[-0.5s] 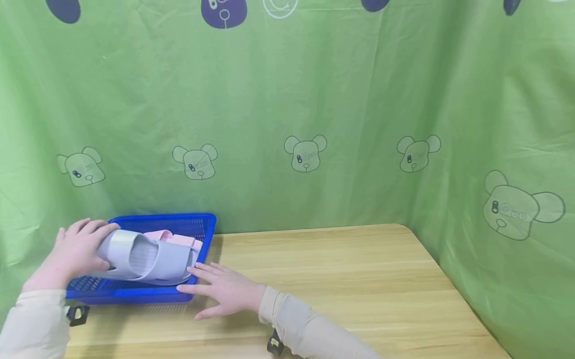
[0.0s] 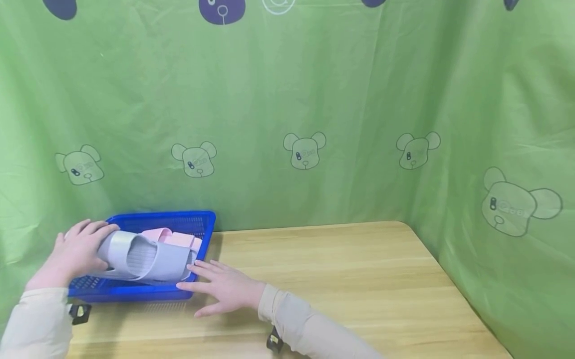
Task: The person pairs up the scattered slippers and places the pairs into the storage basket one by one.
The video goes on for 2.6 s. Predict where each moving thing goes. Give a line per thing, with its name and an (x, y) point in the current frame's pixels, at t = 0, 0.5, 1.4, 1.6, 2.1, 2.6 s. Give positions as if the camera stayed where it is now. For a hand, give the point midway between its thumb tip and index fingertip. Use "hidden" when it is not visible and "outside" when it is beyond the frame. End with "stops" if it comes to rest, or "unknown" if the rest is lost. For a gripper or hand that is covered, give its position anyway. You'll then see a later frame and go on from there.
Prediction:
left hand: (131, 246) (131, 249) (140, 237) (139, 239) (135, 243) (134, 245)

